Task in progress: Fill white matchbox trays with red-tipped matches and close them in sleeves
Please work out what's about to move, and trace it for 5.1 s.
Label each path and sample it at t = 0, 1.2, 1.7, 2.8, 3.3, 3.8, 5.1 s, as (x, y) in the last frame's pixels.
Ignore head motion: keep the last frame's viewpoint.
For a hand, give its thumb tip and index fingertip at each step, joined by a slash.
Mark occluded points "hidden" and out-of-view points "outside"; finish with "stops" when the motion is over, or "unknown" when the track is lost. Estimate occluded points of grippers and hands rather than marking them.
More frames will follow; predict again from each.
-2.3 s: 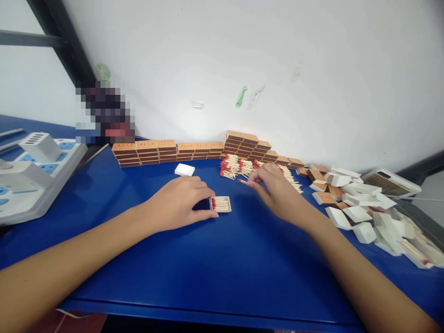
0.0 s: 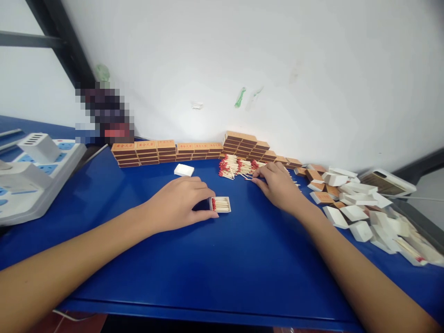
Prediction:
red-tipped match: (250, 179) (228, 193) (221, 202) hidden hidden hidden hidden
red-tipped match: hidden (238, 195) (227, 204) (219, 195) (237, 185) (238, 181) (239, 181)
left hand: (218, 214)/(214, 202) (216, 214)/(213, 201) (221, 204)/(218, 204) (215, 196)/(211, 199) (221, 206)/(217, 192) (217, 213)/(213, 203) (217, 213)/(214, 203)
right hand: (254, 178)/(255, 179) (246, 192)/(248, 199) (235, 201)/(236, 207) (227, 196)/(225, 200) (245, 184)/(245, 190) (244, 181)/(240, 179) (239, 176)/(249, 185)

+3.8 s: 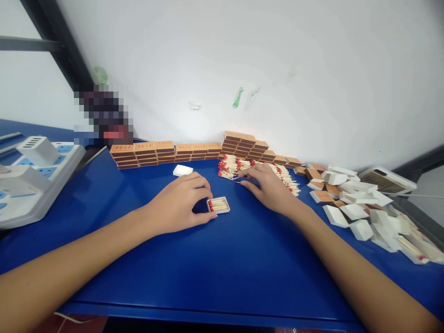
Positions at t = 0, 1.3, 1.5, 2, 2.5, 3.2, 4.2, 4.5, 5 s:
red-tipped match: (237, 181) (238, 181) (239, 183) (241, 185) (220, 204) hidden hidden hidden hidden
red-tipped match: hidden hidden hidden hidden hidden (241, 179) (235, 189) (220, 205) (220, 205)
right hand: (243, 181)/(239, 179) (238, 176)/(248, 185) (242, 179)/(249, 185) (247, 185)/(250, 191) (228, 204)/(228, 208) (246, 180)/(243, 181) (239, 188)/(243, 194) (226, 207)/(228, 212) (228, 205)/(227, 207)

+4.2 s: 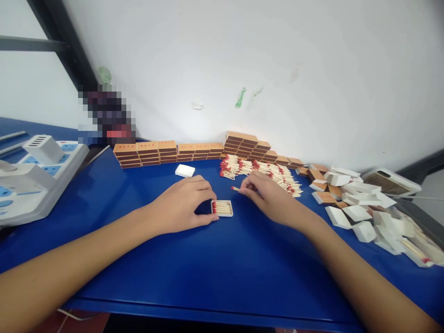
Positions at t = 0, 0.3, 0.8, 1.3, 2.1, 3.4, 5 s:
white matchbox tray: (185, 171) (185, 171) (185, 171) (185, 171) (185, 171) (185, 171) (216, 179)
red-tipped match: (237, 189) (222, 205) (222, 204) hidden hidden hidden hidden
red-tipped match: hidden hidden hidden hidden (244, 177) (221, 201) hidden
right hand: (241, 188)/(244, 194) (228, 206)/(230, 212) (230, 204)/(229, 206) (248, 176)/(249, 178) (248, 176)/(244, 175) (227, 201)/(228, 206) (222, 186)/(220, 178)

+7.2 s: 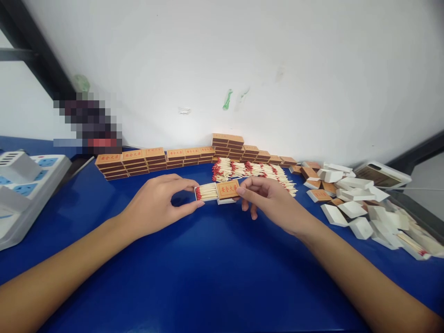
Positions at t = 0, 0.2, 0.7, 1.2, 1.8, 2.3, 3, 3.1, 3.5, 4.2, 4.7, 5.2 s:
white matchbox tray with matches: (207, 192) (207, 192) (208, 190) (208, 191) (209, 199) (208, 204) (208, 214) (209, 220) hidden hidden hidden hidden
orange matchbox sleeve: (228, 190) (227, 189) (228, 186) (227, 188) (227, 192) (224, 193) (216, 202) (214, 207) (218, 200) (189, 145) (174, 149) (173, 149)
left hand: (201, 200)/(200, 192) (203, 201)/(201, 192) (203, 201)/(202, 190) (206, 201)/(206, 185) (213, 214)/(209, 189) (216, 223)/(215, 188) (217, 206)/(218, 187) (217, 210)/(217, 188) (222, 218)/(218, 191) (184, 157)/(188, 134) (171, 157)/(178, 137) (174, 161)/(178, 142)
right hand: (233, 190)/(240, 199) (233, 189)/(239, 198) (234, 187)/(237, 195) (235, 187)/(234, 192) (234, 186)/(222, 179) (233, 189)/(218, 178) (227, 200)/(208, 185) (224, 206)/(203, 192) (223, 206)/(210, 185) (235, 192)/(231, 160) (236, 195)/(222, 183) (236, 195)/(224, 192)

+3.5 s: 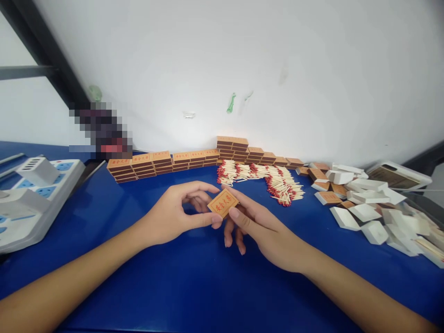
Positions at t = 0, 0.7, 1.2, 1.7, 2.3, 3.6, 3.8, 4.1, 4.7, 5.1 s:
white matchbox tray: (234, 199) (234, 199) (234, 199) (234, 199) (234, 199) (220, 206) (218, 204) (221, 209) (225, 215) (225, 215)
orange matchbox sleeve: (223, 203) (194, 149) (179, 152) stops
red-tipped match: hidden hidden hidden hidden hidden (225, 186) (228, 186) (233, 193) (232, 200) (235, 199)
left hand: (226, 220)/(222, 194) (189, 160)/(193, 138) (177, 160)/(183, 140) (179, 163)/(183, 145) (178, 166)/(180, 148) (216, 211)/(214, 210) (214, 210)/(212, 209) (218, 216)/(219, 208) (219, 223)/(224, 203) (220, 221)/(219, 207)
right hand: (227, 208)/(214, 188) (240, 195)/(235, 163) (241, 197)/(227, 185) (240, 197)/(229, 194) (240, 197)/(230, 196) (227, 185)/(233, 187) (232, 185)/(234, 189) (241, 191)/(243, 195) (238, 198)/(238, 201) (241, 199)/(244, 202)

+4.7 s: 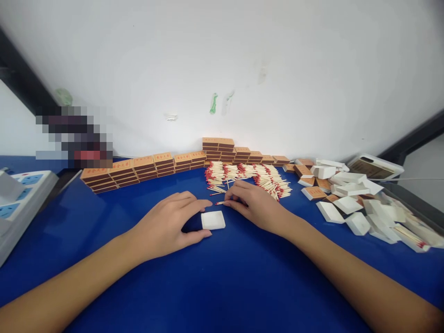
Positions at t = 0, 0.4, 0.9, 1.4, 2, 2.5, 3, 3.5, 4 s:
red-tipped match: (220, 203) (224, 203) (224, 203) (223, 203) (214, 222) (215, 226) stops
red-tipped match: hidden hidden hidden hidden hidden hidden (231, 187) (241, 188) (241, 187)
left hand: (208, 229)/(212, 208) (208, 227)/(207, 212) stops
right hand: (226, 201)/(227, 204) (230, 201)/(233, 204) (231, 201)/(234, 203) (229, 201)/(231, 204) (221, 217)/(223, 218) (230, 183)/(237, 189) (236, 185)/(230, 187) (245, 179)/(247, 182) (242, 186)/(245, 188)

